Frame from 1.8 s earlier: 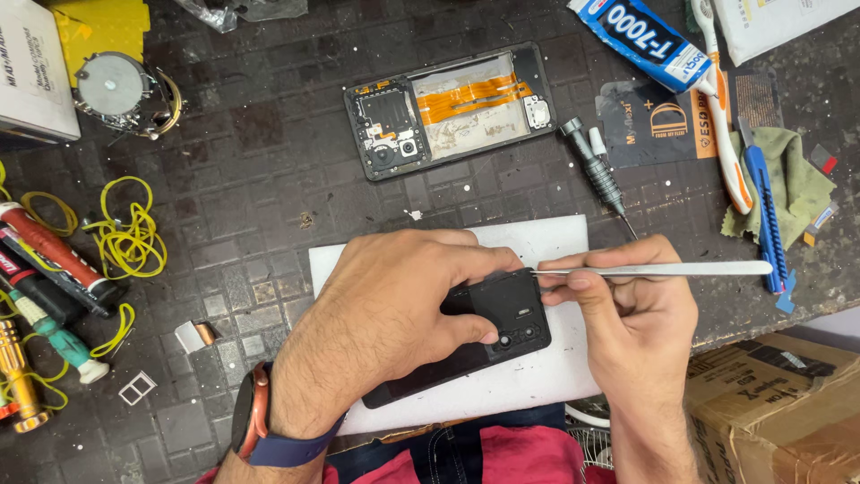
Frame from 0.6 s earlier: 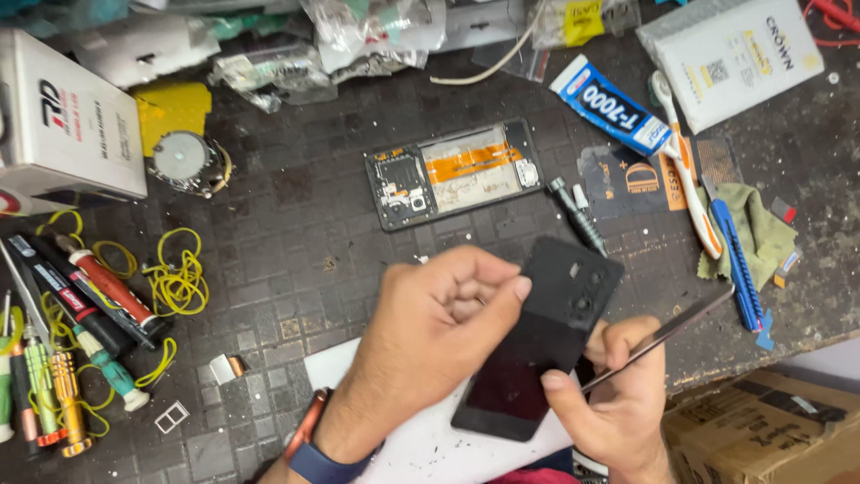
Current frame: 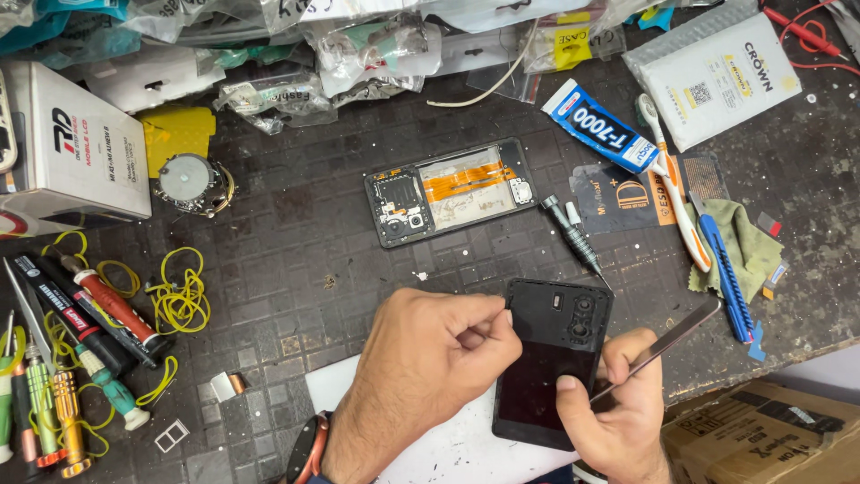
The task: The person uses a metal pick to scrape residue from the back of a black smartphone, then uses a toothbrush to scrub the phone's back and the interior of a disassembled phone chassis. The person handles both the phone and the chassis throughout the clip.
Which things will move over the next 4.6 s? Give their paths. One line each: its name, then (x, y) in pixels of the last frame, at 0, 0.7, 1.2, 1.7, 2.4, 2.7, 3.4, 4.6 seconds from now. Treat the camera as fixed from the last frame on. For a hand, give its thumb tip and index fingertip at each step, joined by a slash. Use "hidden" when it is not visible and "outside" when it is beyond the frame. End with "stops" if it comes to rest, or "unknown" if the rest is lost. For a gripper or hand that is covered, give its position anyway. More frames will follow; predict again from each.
black phone back panel: (551, 363) (627, 356) (527, 386) (547, 347) (514, 339) (516, 337) (501, 375) (478, 374)
metal tweezers pick: (656, 350) (710, 390) (635, 352) (650, 307) (619, 296) (628, 309) (639, 343) (661, 341)
left hand: (509, 323)/(488, 334) (486, 297)/(484, 294) (461, 267)/(468, 270) (490, 290)/(488, 278) (480, 278)/(480, 280) (474, 282)/(475, 286) (504, 313)/(491, 311) (509, 391)/(525, 297)
right hand: (565, 380)/(605, 371) (639, 373)/(695, 386) (553, 395)/(581, 381) (580, 357)/(599, 340) (559, 325)/(572, 310) (577, 330)/(593, 330) (652, 345)/(618, 349) (624, 329)/(635, 321)

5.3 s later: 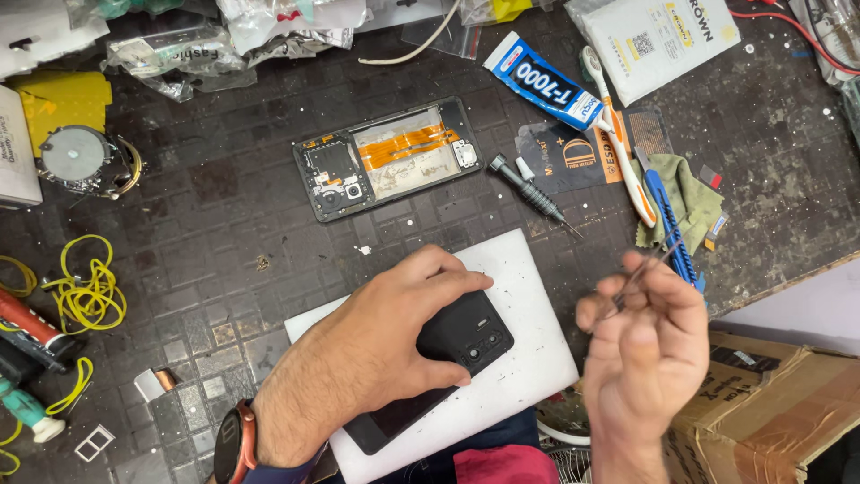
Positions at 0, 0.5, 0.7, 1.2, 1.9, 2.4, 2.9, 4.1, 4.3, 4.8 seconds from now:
black phone back panel: (443, 360) (435, 377) (433, 379) (431, 381) (433, 382) (436, 379) (431, 389) stops
metal tweezers pick: (637, 276) (561, 381) (565, 378) (566, 379) (560, 378) (557, 378) (563, 375) (551, 334) stops
left hand: (464, 381)/(488, 284) (474, 356)/(478, 285) (474, 358)/(478, 287) (473, 357)/(477, 287) (473, 360)/(476, 288) (476, 360)/(479, 287) (468, 363)/(470, 297) stops
right hand: (634, 316)/(651, 282) (538, 373)/(546, 357) (541, 369)/(549, 349) (542, 368)/(550, 352) (536, 368)/(544, 355) (537, 366)/(547, 356) (518, 363)/(528, 337) (519, 353)/(525, 339) (517, 354)/(524, 335) (522, 348)/(522, 333)

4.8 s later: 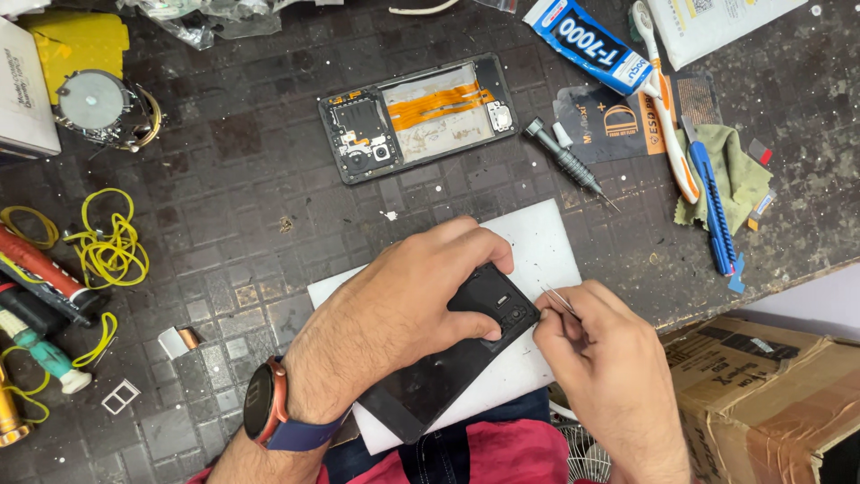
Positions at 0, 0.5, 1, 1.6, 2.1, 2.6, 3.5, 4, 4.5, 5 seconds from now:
metal tweezers pick: (574, 311) (584, 312) (577, 315) (582, 314) (548, 308) (573, 306) hidden hidden hidden (579, 293)
right hand: (546, 320)/(547, 305) (538, 325)/(546, 310) (551, 319)/(546, 306) (545, 323)/(549, 312) (545, 315)/(549, 302) (563, 302)/(562, 304) (556, 418)/(550, 405) outside (570, 337)/(576, 314) (547, 312)/(545, 291)

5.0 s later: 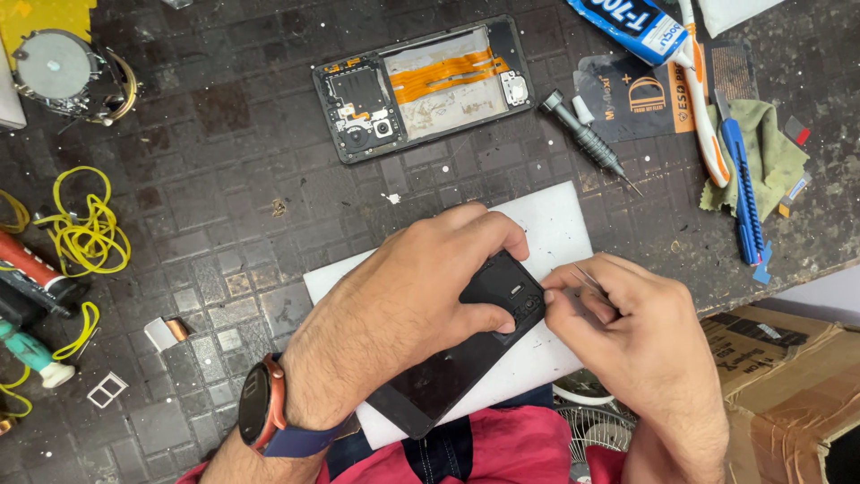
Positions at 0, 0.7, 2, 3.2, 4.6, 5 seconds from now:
metal tweezers pick: (593, 282) (601, 284) (601, 276) (567, 284) (572, 285) (579, 291)
right hand: (557, 301)/(556, 278) (556, 312)/(558, 292) (564, 315)/(559, 294) (555, 315)/(546, 293) (543, 304)/(555, 293) (546, 309)/(564, 295)

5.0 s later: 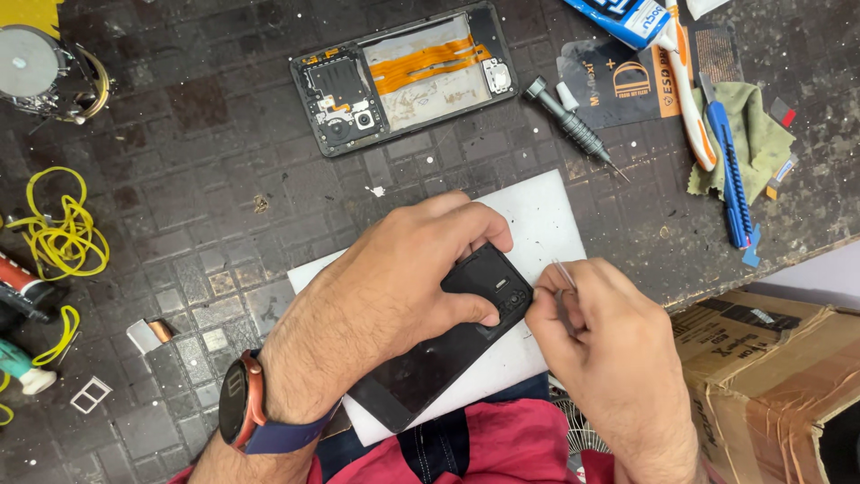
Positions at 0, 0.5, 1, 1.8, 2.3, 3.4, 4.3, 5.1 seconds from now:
black phone back panel: (443, 342) (448, 341) (447, 341) (449, 341) (449, 341) (454, 336) (569, 374) (555, 363)
metal tweezers pick: (568, 280) (598, 273) (594, 263) (692, 182) hidden hidden hidden (615, 276)
left hand: (493, 316)/(502, 242) (492, 319)/(499, 242) (494, 317)/(499, 240) (498, 320)/(503, 244) (494, 322)/(499, 244) (502, 320)/(503, 240) (577, 295)/(571, 302) (554, 299)/(527, 304)
right hand: (537, 299)/(554, 284) (559, 294)/(555, 290) (574, 266)/(561, 272) (777, 134)/(780, 180) (826, 100)/(804, 122) (826, 289)/(785, 298) (608, 319)/(604, 317) (576, 307)/(579, 314)

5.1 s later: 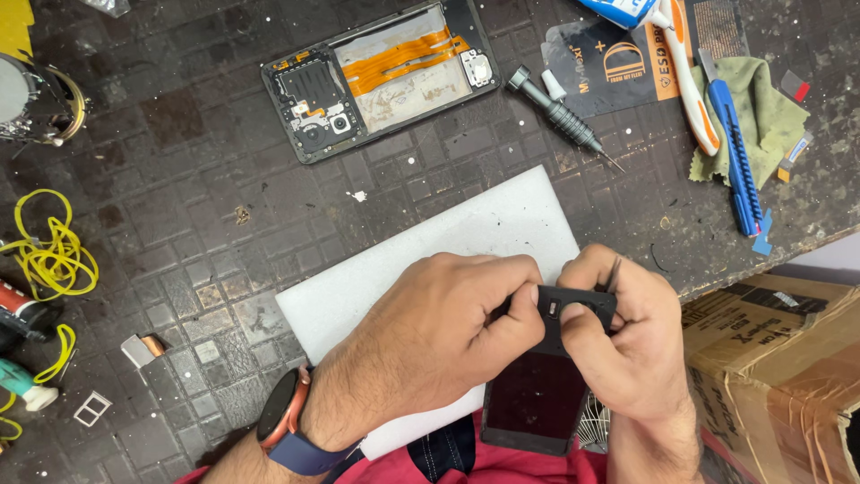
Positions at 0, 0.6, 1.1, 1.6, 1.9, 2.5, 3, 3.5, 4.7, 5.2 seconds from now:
metal tweezers pick: (613, 277) (616, 280) (620, 291) (620, 292) (621, 295) (622, 303) (605, 301) (567, 282) (554, 283) (558, 278)
left hand: (539, 308)/(512, 312) (532, 301)/(511, 314) (533, 316)/(507, 320) (529, 319)/(506, 322) (533, 317)/(506, 324) (521, 330)/(504, 339) (521, 332)/(475, 350) (463, 299)/(471, 289) (451, 321)/(446, 318) (448, 303)/(441, 312)
right hand: (572, 310)/(575, 318) (573, 309)/(579, 319) (577, 317)/(580, 323) (578, 319)/(579, 324) (578, 322)/(581, 324) (576, 333)/(582, 330) (567, 330)/(573, 328) (544, 325)/(545, 329) (532, 327)/(534, 332) (534, 324)/(531, 329)

